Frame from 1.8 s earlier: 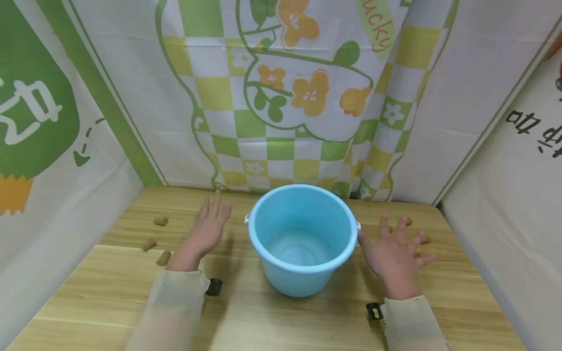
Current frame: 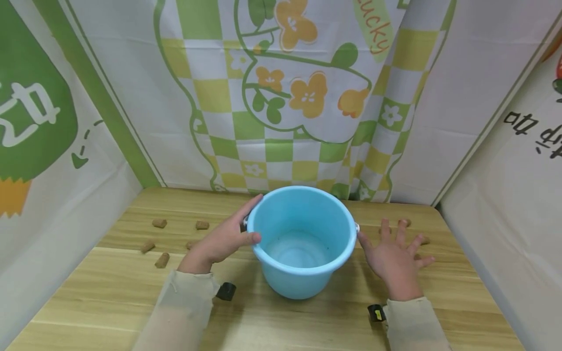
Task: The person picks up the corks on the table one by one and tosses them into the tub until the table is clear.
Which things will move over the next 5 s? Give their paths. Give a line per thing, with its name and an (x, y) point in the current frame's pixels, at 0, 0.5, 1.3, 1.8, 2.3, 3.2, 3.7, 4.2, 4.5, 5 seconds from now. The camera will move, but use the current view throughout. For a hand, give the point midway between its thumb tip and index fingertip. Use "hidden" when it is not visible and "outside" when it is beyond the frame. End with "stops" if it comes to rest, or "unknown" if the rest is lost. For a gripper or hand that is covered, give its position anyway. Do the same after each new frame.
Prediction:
right hand: (363, 223) (368, 220) (414, 208) (426, 214) (440, 227) (411, 249) (406, 254) (402, 256) stops

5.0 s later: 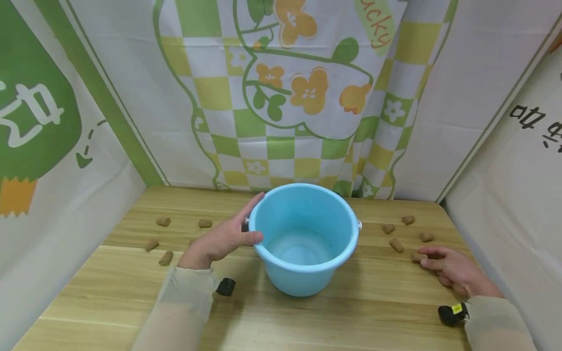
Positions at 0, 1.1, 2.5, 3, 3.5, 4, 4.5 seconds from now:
small brown cork: (419, 257) (421, 256) (405, 189) (370, 187) (346, 196) (333, 203) (325, 205)
right hand: (405, 254) (411, 251) (395, 188) (361, 187) (337, 197) (325, 203) (317, 205)

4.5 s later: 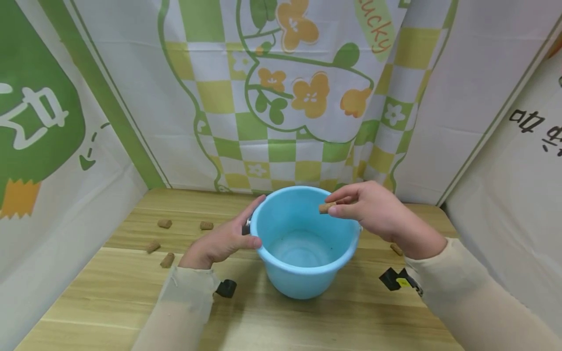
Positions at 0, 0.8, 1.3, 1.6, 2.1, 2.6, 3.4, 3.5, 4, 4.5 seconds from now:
small brown cork: (327, 208) (304, 251) stops
right hand: (319, 207) (318, 194) (328, 192) (340, 187) (382, 175) (429, 186) (442, 235) (440, 233) (424, 230) (416, 236)

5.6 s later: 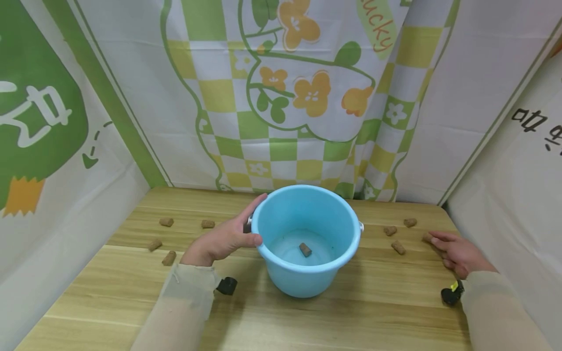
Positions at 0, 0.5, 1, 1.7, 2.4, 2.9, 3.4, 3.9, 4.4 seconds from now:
small brown cork: (429, 238) (429, 238) (430, 238) (430, 238) (435, 238) (447, 226) (440, 199) (421, 177) (397, 167)
right hand: (417, 233) (419, 233) (420, 233) (421, 233) (426, 232) (436, 221) (429, 195) (411, 174) (389, 167)

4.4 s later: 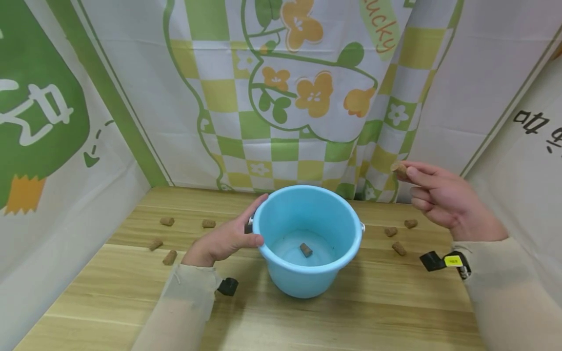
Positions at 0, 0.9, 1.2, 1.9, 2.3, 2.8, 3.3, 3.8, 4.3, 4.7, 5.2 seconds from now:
small brown cork: (400, 168) (356, 181) (348, 185) (339, 191) (329, 252) hidden hidden hidden hidden hidden hidden
right hand: (391, 168) (347, 181) (340, 186) (332, 191) (333, 186) (340, 184) (363, 175) (391, 172) (416, 187) (419, 209) (415, 230)

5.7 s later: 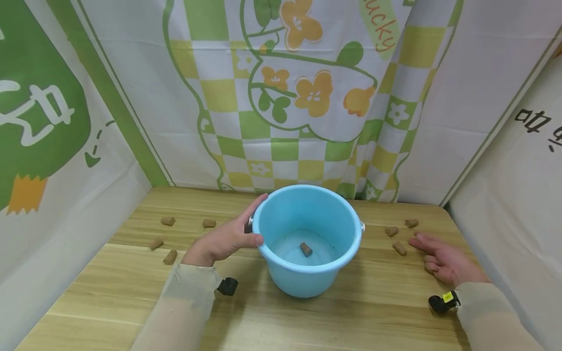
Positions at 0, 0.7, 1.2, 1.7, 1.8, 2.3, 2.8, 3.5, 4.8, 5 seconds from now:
small brown cork: (400, 249) (400, 249) (400, 249) (396, 247) (396, 247) (399, 247) (400, 245) (406, 235) (409, 197) (406, 192)
right hand: (407, 233) (392, 239) (387, 240) (385, 242) (385, 242) (387, 240) (389, 239) (397, 230) (402, 191) (399, 186)

